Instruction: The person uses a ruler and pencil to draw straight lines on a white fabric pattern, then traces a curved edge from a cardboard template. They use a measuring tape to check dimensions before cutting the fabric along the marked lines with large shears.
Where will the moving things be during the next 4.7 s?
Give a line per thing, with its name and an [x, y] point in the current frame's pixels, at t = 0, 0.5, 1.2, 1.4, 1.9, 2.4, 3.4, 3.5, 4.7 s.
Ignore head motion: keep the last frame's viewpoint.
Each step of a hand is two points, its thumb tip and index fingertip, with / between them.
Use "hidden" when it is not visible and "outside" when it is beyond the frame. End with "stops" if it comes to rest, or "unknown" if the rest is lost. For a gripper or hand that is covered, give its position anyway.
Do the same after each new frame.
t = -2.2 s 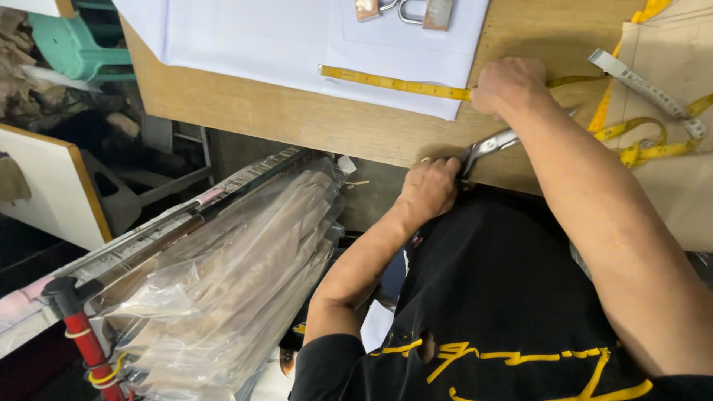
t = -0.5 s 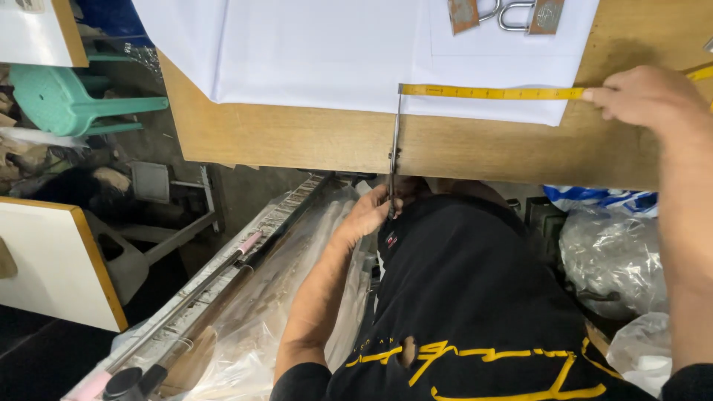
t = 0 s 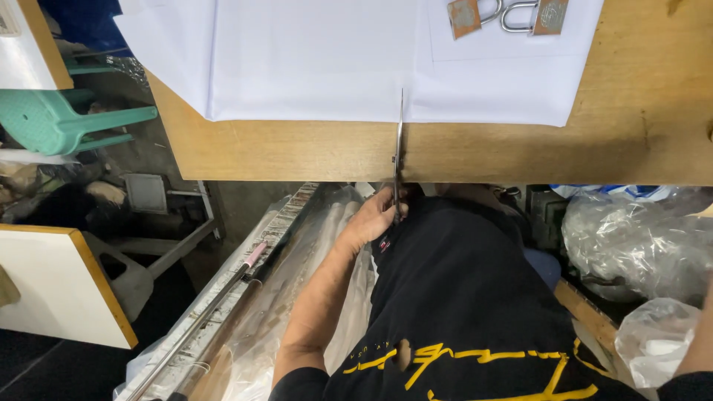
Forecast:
large metal shears: [398, 159] [403, 153] [407, 140] [405, 136] [406, 131] [406, 132] [342, 63] [345, 61] [356, 59]
left hand: [409, 203]/[404, 202] [414, 205]/[410, 204] [416, 189]/[416, 187] [419, 185]/[416, 184] [423, 181]/[418, 177] [416, 180]/[416, 178] [299, 85]/[291, 80] [301, 80]/[293, 77] [322, 58]/[327, 69]

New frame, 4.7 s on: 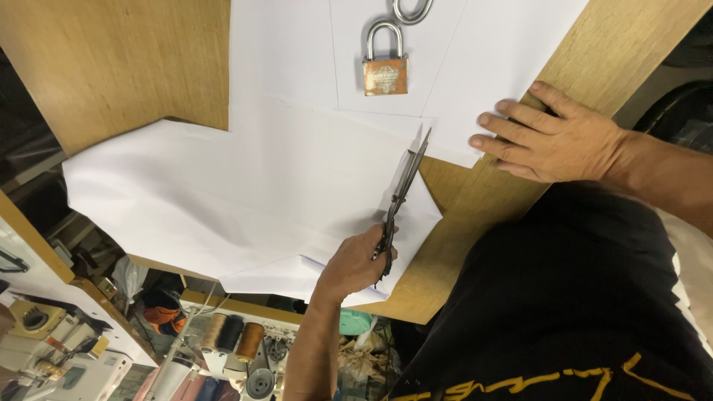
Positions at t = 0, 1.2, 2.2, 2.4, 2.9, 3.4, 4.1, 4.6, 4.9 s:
large metal shears: [398, 202] [399, 199] [402, 194] [402, 191] [403, 191] [406, 179] [413, 165] [420, 151] [420, 149]
left hand: [387, 251]/[397, 232] [381, 249]/[395, 238] [388, 245]/[400, 232] [387, 242]/[401, 228] [389, 241]/[402, 229] [390, 230]/[404, 220] [398, 217]/[411, 206] [406, 205]/[419, 193] [405, 202]/[418, 194]

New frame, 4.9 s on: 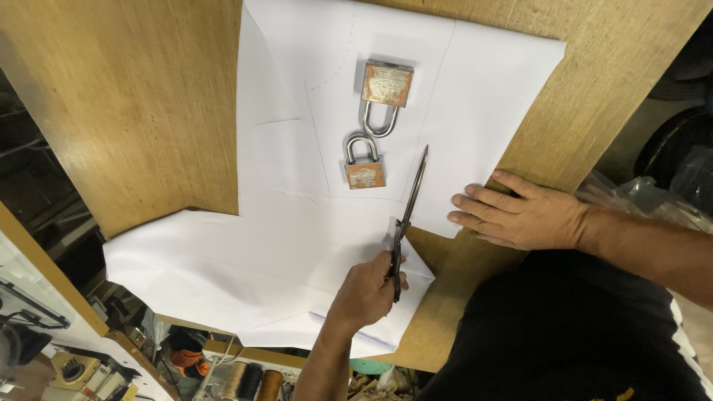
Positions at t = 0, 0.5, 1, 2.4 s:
large metal shears: [403, 225] [410, 211] [413, 201] [421, 179]
left hand: [392, 276]/[405, 266] [397, 265]/[410, 255] [399, 259]/[412, 249] [404, 236]/[420, 226]

